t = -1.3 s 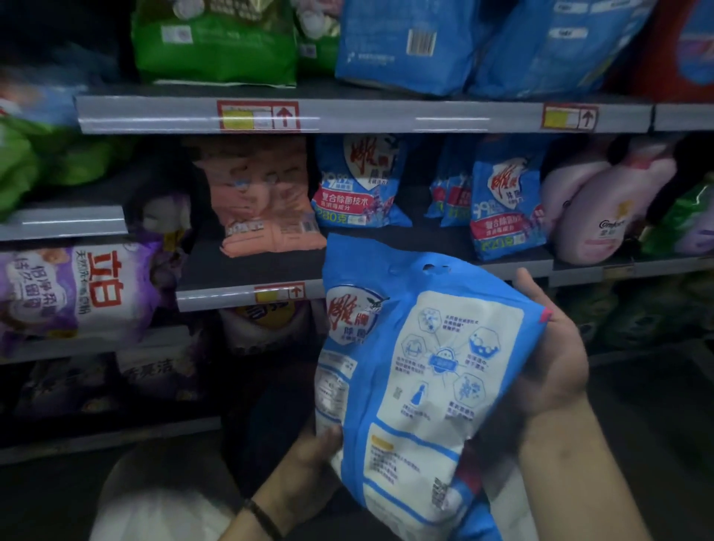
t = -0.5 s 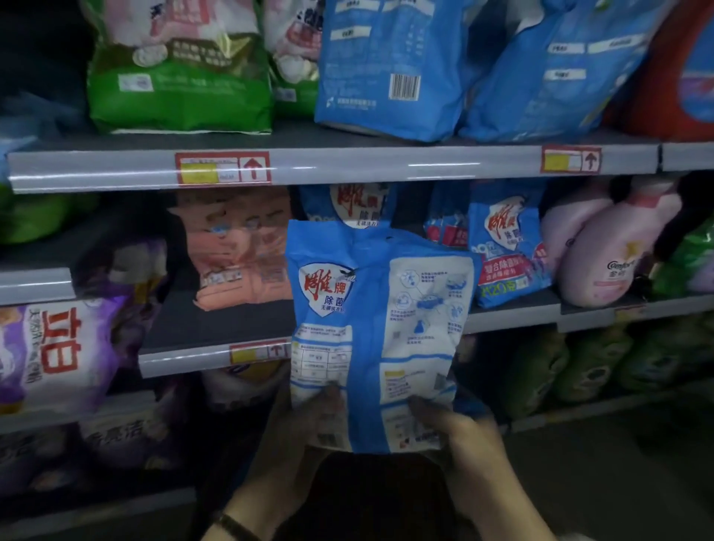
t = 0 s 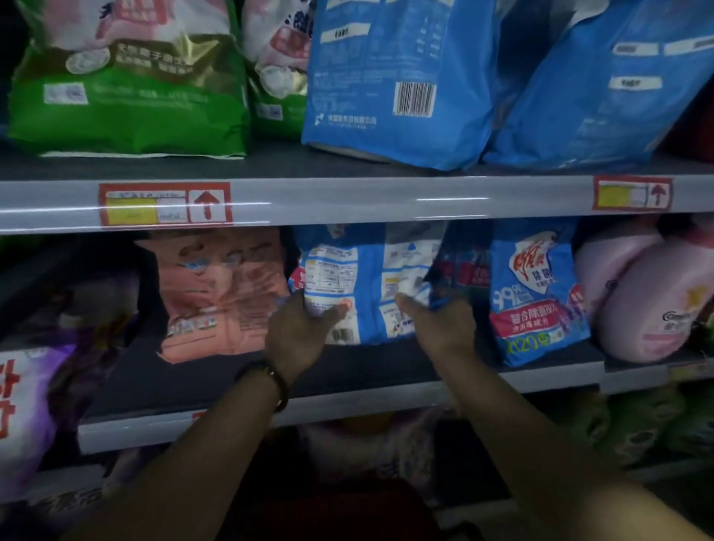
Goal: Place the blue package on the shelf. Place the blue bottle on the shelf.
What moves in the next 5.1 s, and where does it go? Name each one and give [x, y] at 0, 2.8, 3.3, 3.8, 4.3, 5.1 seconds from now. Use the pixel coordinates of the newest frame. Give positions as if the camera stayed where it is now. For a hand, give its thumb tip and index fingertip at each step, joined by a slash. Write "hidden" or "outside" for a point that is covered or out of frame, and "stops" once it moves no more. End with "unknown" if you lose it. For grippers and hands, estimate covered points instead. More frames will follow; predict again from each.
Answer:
blue detergent powder bag: hidden outside outside outside outside [373, 336]
left hand: [347, 303]/[332, 290] outside unknown
right hand: [399, 298]/[419, 297] outside outside outside outside [422, 395]/[424, 357]

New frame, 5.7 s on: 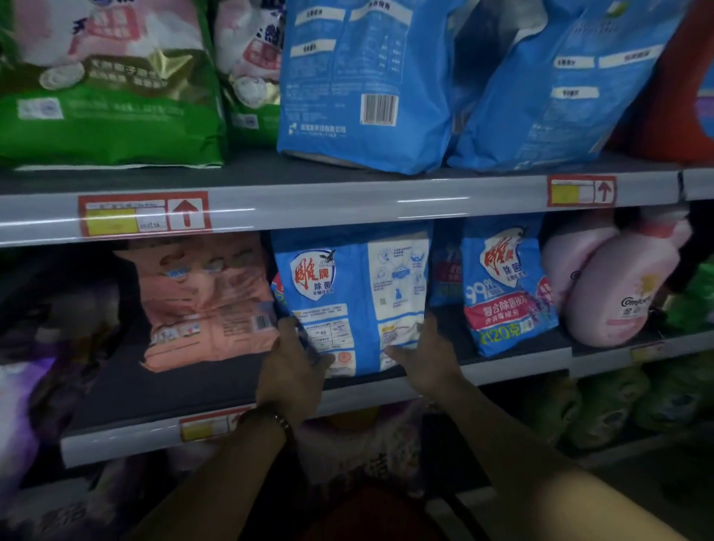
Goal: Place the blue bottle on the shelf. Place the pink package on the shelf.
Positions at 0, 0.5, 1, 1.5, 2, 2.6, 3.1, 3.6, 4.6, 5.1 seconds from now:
blue detergent powder bag: [355, 299] [358, 300] [350, 288] [347, 290] [349, 294] [285, 305] [157, 346] [197, 326] [193, 324] [191, 320]
blue detergent powder bag: [508, 281] [513, 272] [493, 272] stops
left hand: [331, 357]/[305, 325] [390, 380]/[408, 338] [387, 355]/[397, 315] [379, 361]/[396, 317] [338, 377]/[351, 338] [340, 324]/[305, 306] [153, 351]/[161, 345] [165, 313]/[140, 319] [289, 377]/[248, 308] [296, 388]/[246, 309]
right hand: [387, 350]/[420, 317] [476, 337]/[510, 319] [464, 313]/[501, 288] [445, 314]/[467, 297] [383, 327]/[401, 313] [306, 341]/[327, 326] [138, 456]/[151, 357] [197, 408]/[212, 332] [340, 319]/[391, 301] [354, 328]/[366, 313]

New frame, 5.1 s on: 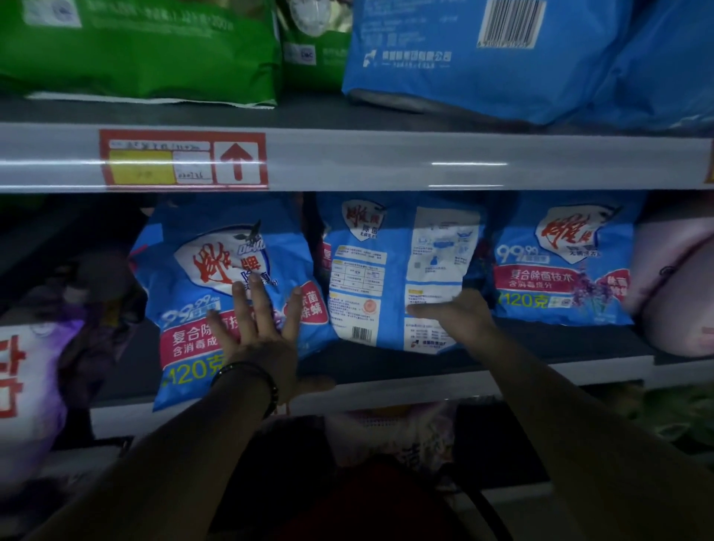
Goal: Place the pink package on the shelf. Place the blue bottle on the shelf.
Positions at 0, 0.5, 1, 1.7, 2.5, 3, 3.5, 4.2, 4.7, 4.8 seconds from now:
blue detergent powder bag: [399, 273] [415, 269] [389, 269] [373, 258] [362, 266] [372, 258] [350, 237] stops
blue detergent powder bag: [229, 292] [237, 293] [236, 294] [233, 289] [239, 285] [238, 285] [239, 293] [369, 289] [403, 267] [404, 265]
left hand: [342, 377]/[288, 284] [344, 375]/[288, 282] [285, 367]/[280, 282] [306, 359]/[279, 281] [238, 328]/[164, 333] [237, 330]/[162, 333] [232, 320]/[211, 321] [346, 330]/[333, 307] [395, 334]/[318, 281] [402, 337]/[324, 278]
right hand: [406, 313]/[420, 297] [424, 290]/[441, 279] [342, 299]/[386, 267] [363, 291]/[438, 265] [336, 354]/[368, 290] [348, 321]/[368, 303] [307, 321]/[330, 305] [415, 344]/[424, 321] [439, 327]/[470, 308] [418, 319]/[477, 278]

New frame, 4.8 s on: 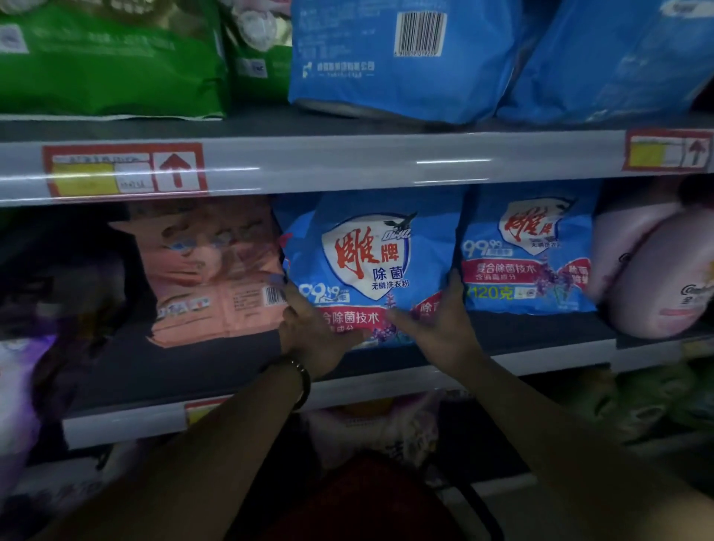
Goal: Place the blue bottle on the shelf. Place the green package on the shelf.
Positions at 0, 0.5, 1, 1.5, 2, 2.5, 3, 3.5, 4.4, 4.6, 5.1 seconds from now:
blue detergent powder bag: [374, 265] [375, 266] [367, 272] [367, 278] stops
pink detergent bag: [210, 270] [210, 270] [210, 270] [210, 270] [206, 274] [144, 306] [133, 330] [140, 425] [188, 305] [198, 288] [192, 280]
left hand: [370, 334]/[292, 281] [382, 322]/[298, 275] [239, 377]/[207, 343] [206, 405]/[194, 361] [202, 397]/[197, 357] [90, 336]/[133, 339] [35, 358]/[123, 338] [55, 419]/[110, 402] [120, 311]/[116, 287] [135, 288]/[126, 276] [164, 326]/[113, 300]
right hand: [383, 315]/[441, 273] [383, 290]/[438, 251] [337, 354]/[356, 325] [206, 350]/[218, 313] [188, 326]/[192, 303] [153, 339]/[143, 336] [142, 322]/[134, 316] [151, 408]/[172, 354] [243, 282]/[255, 290] [246, 269]/[260, 274] [241, 337]/[272, 309]

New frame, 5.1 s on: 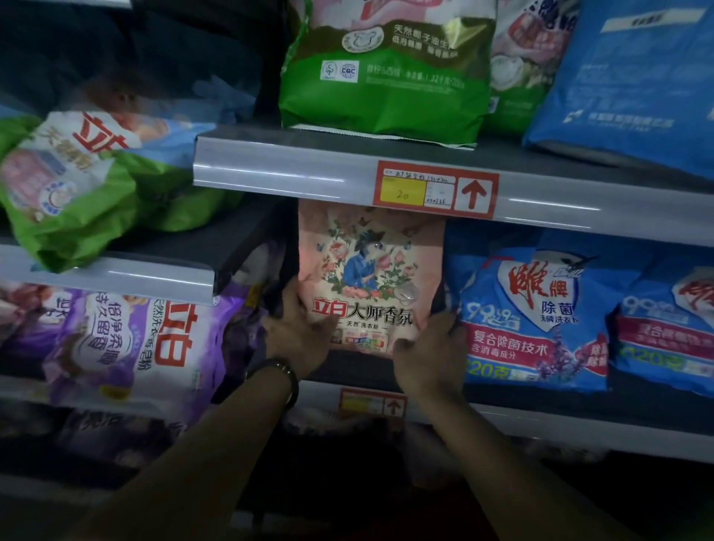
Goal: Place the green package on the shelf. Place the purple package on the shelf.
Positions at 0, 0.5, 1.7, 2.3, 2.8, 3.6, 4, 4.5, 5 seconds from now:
pink detergent bag: [368, 279] [363, 263] [397, 254] [397, 254] [397, 254] [397, 254] [397, 254] hidden hidden
blue and white spouted refill pouch: [630, 80] [630, 80] [630, 80] [611, 81] [603, 100] [620, 21] [655, 8] stops
left hand: [338, 314]/[299, 282] [329, 303]/[301, 271] [446, 330]/[445, 333] [710, 50]/[688, 22] [705, 111]/[613, 47] [709, 60]/[629, 43] outside outside outside
right hand: [401, 341]/[431, 322] [365, 346]/[400, 302] [472, 361]/[464, 345] outside outside outside outside outside outside

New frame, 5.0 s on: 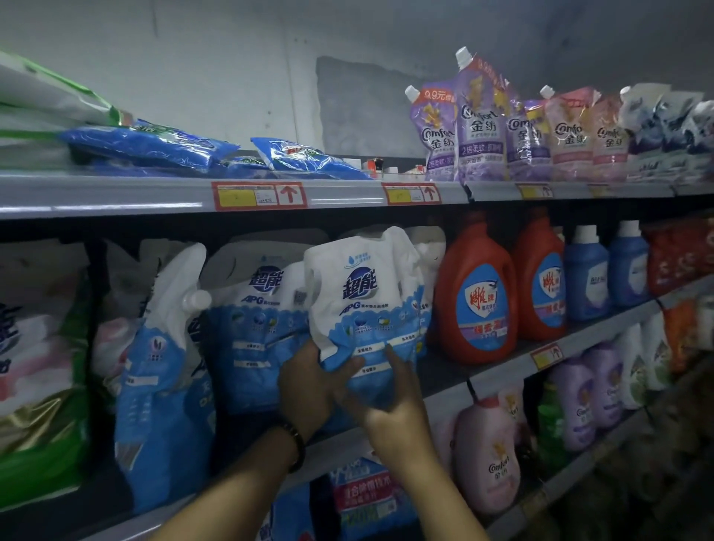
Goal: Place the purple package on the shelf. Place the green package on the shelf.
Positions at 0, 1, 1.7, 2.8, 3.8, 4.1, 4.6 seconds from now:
blue and white spouted refill pouch: [366, 323] [385, 348] [395, 320] [413, 317] stops
blue and white spouted refill pouch: [259, 329] [259, 329] [259, 329] [259, 329] [266, 322] [261, 329] [275, 344]
left hand: [362, 358]/[344, 342] [362, 421]/[324, 357] [392, 384]/[348, 352] [357, 426]/[349, 403] [249, 383]/[240, 355] [224, 360]/[227, 355] [217, 382]/[221, 358]
right hand: [332, 393]/[380, 341] [384, 357]/[393, 343] [418, 327]/[442, 330] [421, 382]/[449, 369] [283, 352]/[315, 333] [277, 356]/[302, 335] [286, 357]/[301, 365]

